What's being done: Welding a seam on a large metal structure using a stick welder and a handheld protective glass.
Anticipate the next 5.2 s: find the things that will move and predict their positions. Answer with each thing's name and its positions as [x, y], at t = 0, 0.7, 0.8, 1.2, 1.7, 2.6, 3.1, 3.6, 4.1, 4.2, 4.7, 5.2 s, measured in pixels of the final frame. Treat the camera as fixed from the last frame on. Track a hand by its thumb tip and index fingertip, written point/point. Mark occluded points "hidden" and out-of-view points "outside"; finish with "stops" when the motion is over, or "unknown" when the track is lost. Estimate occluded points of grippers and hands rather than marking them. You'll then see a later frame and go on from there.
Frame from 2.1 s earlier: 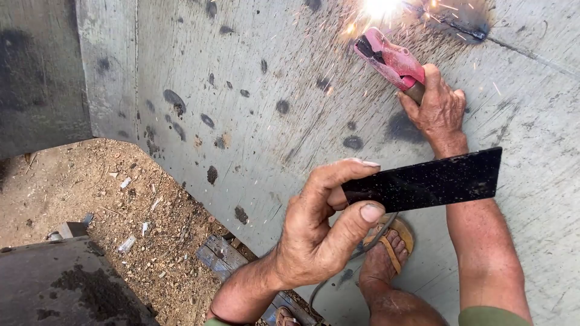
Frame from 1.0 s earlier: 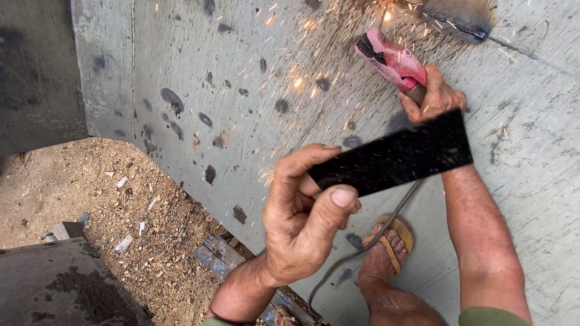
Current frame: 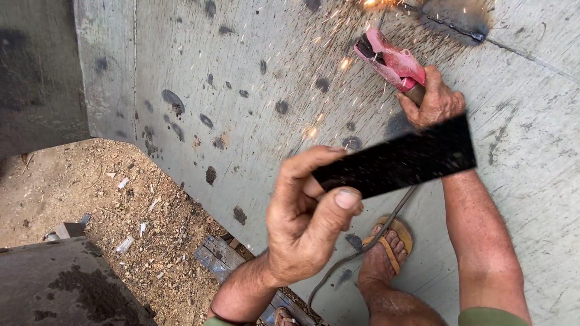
dark rectangular welding glass: [397, 161] [421, 182] [417, 178] [375, 146] [403, 163] [403, 165] [415, 177] [397, 165] [429, 185] [426, 183] [373, 146] [406, 170]
left hand: [349, 197]/[335, 160] [369, 208]/[366, 168] [366, 206]/[361, 166] [326, 185]/[308, 149] [353, 197]/[341, 160] [355, 200]/[340, 163] [363, 210]/[351, 171] [347, 200]/[331, 163] [376, 212]/[370, 173] [375, 211]/[368, 172] [322, 189]/[303, 153] [354, 202]/[342, 164]

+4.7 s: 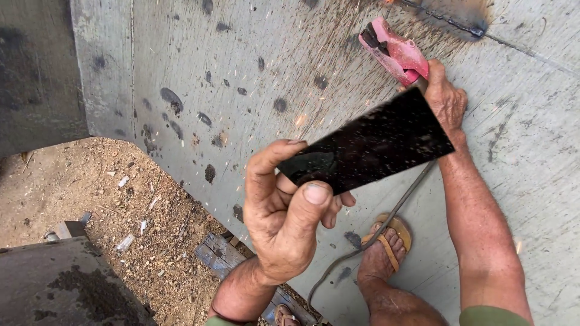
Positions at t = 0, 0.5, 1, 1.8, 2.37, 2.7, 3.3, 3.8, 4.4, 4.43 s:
dark rectangular welding glass: [369, 145] [402, 169] [417, 179] [428, 185] [387, 153] [405, 170] [374, 146] [440, 194] [415, 173] [421, 178]
dark welding cable: [368, 244] [363, 246] [364, 247] [364, 247] [367, 244] [365, 246] [370, 242] [311, 296] [365, 246] [365, 247]
left hand: [317, 189]/[298, 152] [350, 201]/[338, 163] [363, 208]/[355, 168] [373, 212]/[367, 171] [335, 196]/[317, 159] [350, 204]/[336, 163] [324, 191]/[302, 155] [382, 216]/[379, 177] [360, 206]/[345, 165] [367, 209]/[353, 168]

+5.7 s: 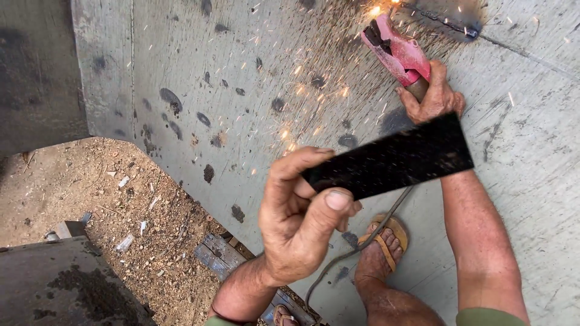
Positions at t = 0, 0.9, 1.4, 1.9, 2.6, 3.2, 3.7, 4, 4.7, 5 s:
dark rectangular welding glass: [390, 161] [409, 174] [402, 171] [385, 155] [423, 184] [404, 168] [389, 155] [390, 155] [368, 139] [423, 180]
left hand: [338, 196]/[322, 159] [357, 208]/[347, 169] [351, 203]/[337, 164] [336, 192]/[321, 153] [369, 210]/[364, 169] [351, 200]/[340, 160] [337, 192]/[322, 153] [337, 192]/[322, 154] [320, 181]/[301, 147] [368, 207]/[364, 165]

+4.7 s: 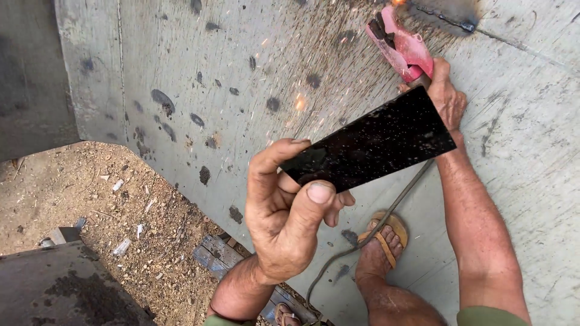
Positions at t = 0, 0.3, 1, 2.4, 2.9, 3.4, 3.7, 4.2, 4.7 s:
dark rectangular welding glass: [371, 143] [428, 184] [386, 150] [428, 181] [391, 154] [419, 173] [386, 149] [420, 175] [417, 175]
left hand: [321, 188]/[301, 153] [372, 212]/[366, 168] [333, 191]/[316, 153] [372, 207]/[365, 167] [338, 191]/[320, 155] [365, 206]/[359, 166] [331, 191]/[313, 152] [364, 205]/[358, 166] [362, 206]/[354, 165]
right hand: [402, 88]/[434, 64] [403, 83]/[437, 61] [407, 88]/[437, 61] [406, 84]/[439, 61] [407, 88]/[438, 61] [408, 85]/[446, 64] [406, 88]/[439, 62] [409, 82]/[442, 67] [407, 85]/[441, 60]

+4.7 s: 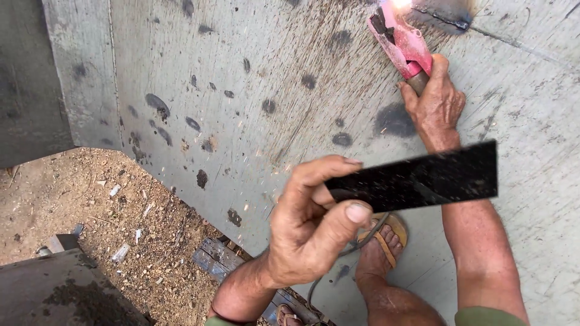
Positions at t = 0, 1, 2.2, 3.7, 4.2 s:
dark rectangular welding glass: [414, 179] [447, 202] [427, 181] [412, 166] [458, 202]
dark welding cable: [365, 240] [313, 297] [367, 241] [367, 241] [315, 298]
left hand: [360, 212]/[350, 170] [386, 225]/[380, 182] [371, 218]/[356, 175] [353, 204]/[336, 163] [396, 226]/[389, 183]

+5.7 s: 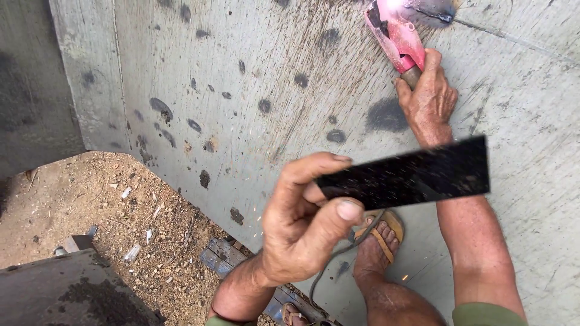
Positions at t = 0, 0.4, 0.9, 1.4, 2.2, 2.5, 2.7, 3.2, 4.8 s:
pink electrode holder: [397, 40] [401, 39] [443, 110] [451, 173] [351, 203] [351, 207] [343, 199] [340, 213] outside
dark rectangular welding glass: [405, 176] [389, 177] [319, 263] [286, 260] [335, 256] [330, 270] [309, 259] [318, 260] outside
dark welding cable: [362, 238] [360, 238] [343, 228] [341, 254] [292, 280] [297, 277] [342, 265] hidden hidden
left hand: [351, 208]/[339, 167] [344, 205]/[333, 169] [311, 280]/[313, 267] [282, 278]/[279, 274] [347, 264]/[353, 267] [346, 280]/[350, 286] [330, 269]/[332, 268] [340, 265]/[342, 248] outside
right hand: [398, 81]/[427, 55] [400, 81]/[429, 56] [446, 144]/[409, 129] [445, 206]/[421, 183] [356, 234]/[354, 228] [351, 240]/[352, 233] [346, 238]/[344, 210] [352, 255]/[356, 219] unknown

